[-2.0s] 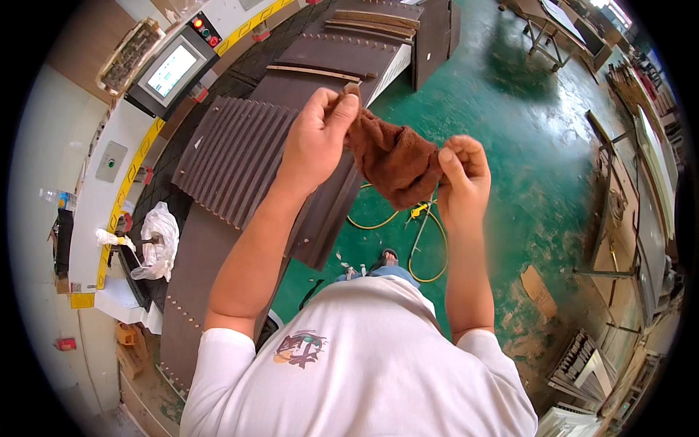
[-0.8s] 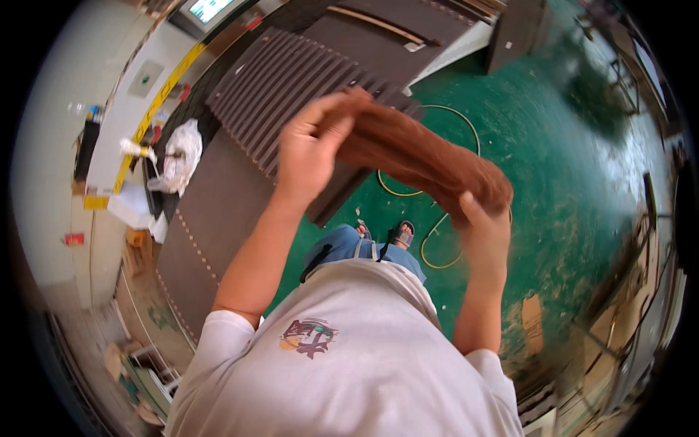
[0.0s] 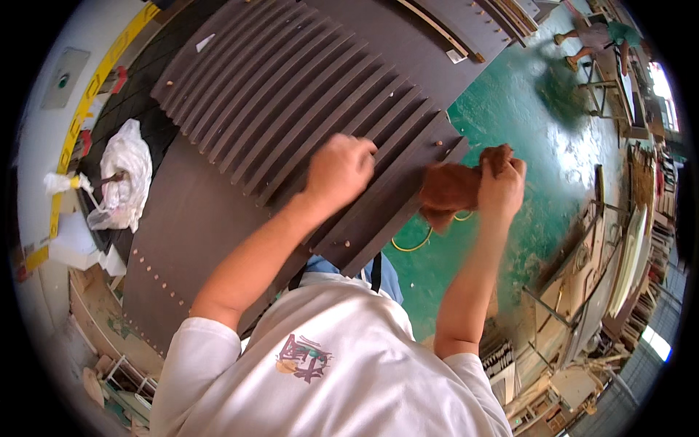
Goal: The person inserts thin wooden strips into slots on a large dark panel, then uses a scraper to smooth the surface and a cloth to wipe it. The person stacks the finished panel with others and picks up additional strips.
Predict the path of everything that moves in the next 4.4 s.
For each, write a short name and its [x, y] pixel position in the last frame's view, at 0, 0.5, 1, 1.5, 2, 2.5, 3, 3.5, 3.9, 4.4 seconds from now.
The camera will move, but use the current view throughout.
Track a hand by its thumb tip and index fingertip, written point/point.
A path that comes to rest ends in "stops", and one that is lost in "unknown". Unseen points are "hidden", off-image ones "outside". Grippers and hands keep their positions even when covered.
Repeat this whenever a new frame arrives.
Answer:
brown cloth: [461, 188] [450, 134] [429, 135] [457, 105] [483, 119] [541, 181] [588, 277] [581, 252] [577, 269] [542, 232]
left hand: [370, 157]/[371, 150] [369, 123]/[370, 103] [369, 126]/[378, 105] [368, 126]/[376, 107] [364, 123]/[374, 103] [398, 132]/[399, 118] [594, 255]/[593, 237] [625, 210]/[618, 206] [626, 261]/[618, 249] [563, 202]/[553, 195]
right hand: [487, 157]/[491, 158] [399, 109]/[401, 101] [423, 119]/[419, 116] [465, 74]/[464, 69] [505, 130]/[521, 112] [566, 208]/[596, 205] [619, 288]/[635, 243] [590, 278]/[585, 248] [599, 273]/[588, 248] [600, 220]/[599, 200]

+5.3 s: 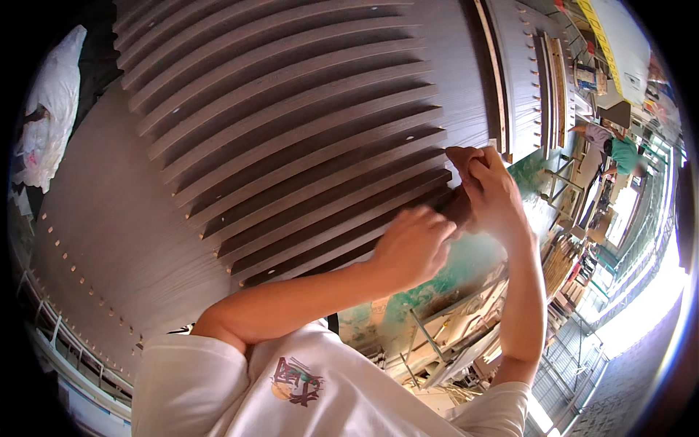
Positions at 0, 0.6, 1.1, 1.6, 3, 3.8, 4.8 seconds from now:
brown cloth: [462, 180] [428, 175] [489, 201] [555, 320] [471, 311] hidden hidden
dark ribbed panel with slats: [295, 126] [295, 126] [295, 126] [295, 126] [295, 126] [295, 126] [297, 101]
left hand: [443, 251]/[448, 226] [395, 213]/[401, 175] [393, 211]/[399, 172] [438, 297]/[442, 277] [510, 305]/[503, 288] [390, 281]/[373, 269] [257, 272]/[258, 250]
right hand: [468, 178]/[467, 167] [427, 155]/[421, 147] [518, 180]/[514, 171] [595, 328]/[602, 312] [500, 325]/[579, 268] unknown

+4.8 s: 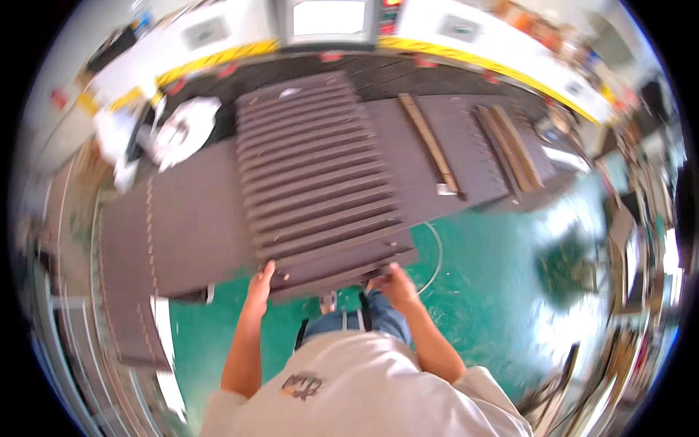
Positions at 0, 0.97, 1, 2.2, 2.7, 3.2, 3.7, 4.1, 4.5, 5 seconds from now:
dark ribbed panel with slats: [319, 184] [331, 237] [331, 239] [345, 271] [392, 329] [442, 364] [502, 355] [529, 339] [546, 324] [552, 362]
left hand: [270, 267]/[277, 268] [282, 299]/[270, 305] [280, 290]/[268, 295] [299, 143]/[290, 144] [378, 191]/[358, 188] [474, 247]/[439, 231] [534, 265]/[513, 256] [560, 254]/[543, 248] [579, 244]/[566, 242] [598, 301]/[589, 299]
right hand: [392, 268]/[382, 272] [369, 333]/[372, 326] [372, 336]/[375, 329] [409, 381]/[398, 378] outside/[408, 430] outside outside/[488, 435] [527, 417]/[511, 417] [550, 396]/[536, 396] [532, 428]/[518, 426]

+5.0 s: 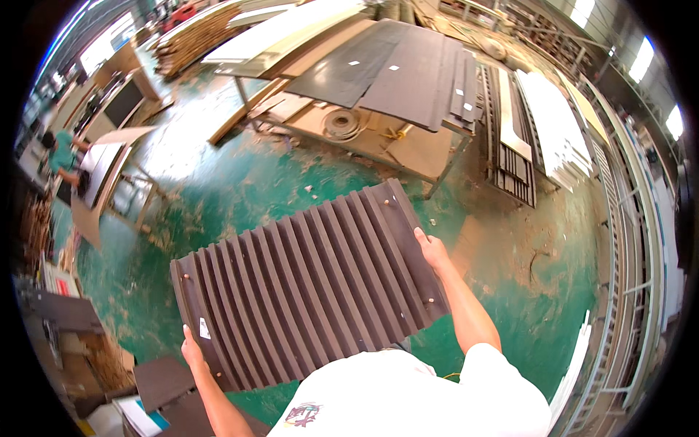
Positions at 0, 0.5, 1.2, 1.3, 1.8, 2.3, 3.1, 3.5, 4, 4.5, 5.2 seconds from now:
dark ribbed panel with slats: [306, 286] [329, 183] [300, 113] [306, 107] [330, 84] [341, 85] hidden hidden hidden hidden hidden
left hand: [184, 325]/[196, 330] [207, 228]/[213, 243] [233, 178]/[241, 184] [245, 168]/[253, 173] [283, 128]/[287, 138] [313, 104]/[307, 120] [321, 243]/[326, 249] [316, 298]/[326, 298] [326, 391]/[333, 387] outside outside
right hand: [417, 229]/[420, 241] [417, 130]/[424, 148] [332, 66]/[342, 75] [332, 63]/[342, 69] [356, 62]/[357, 59] [367, 88]/[366, 88] [299, 179]/[303, 183] [245, 265]/[250, 263] [228, 386]/[227, 389] outside outside

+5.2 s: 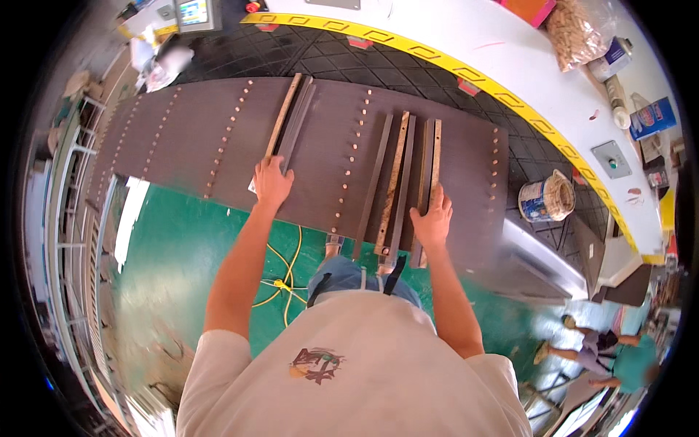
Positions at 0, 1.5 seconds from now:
thin dark wooden strips: [286, 126] [399, 184]
left hand: [290, 171]/[279, 158] [396, 216]/[405, 219]
right hand: [416, 209]/[441, 184] [424, 187]/[420, 187]

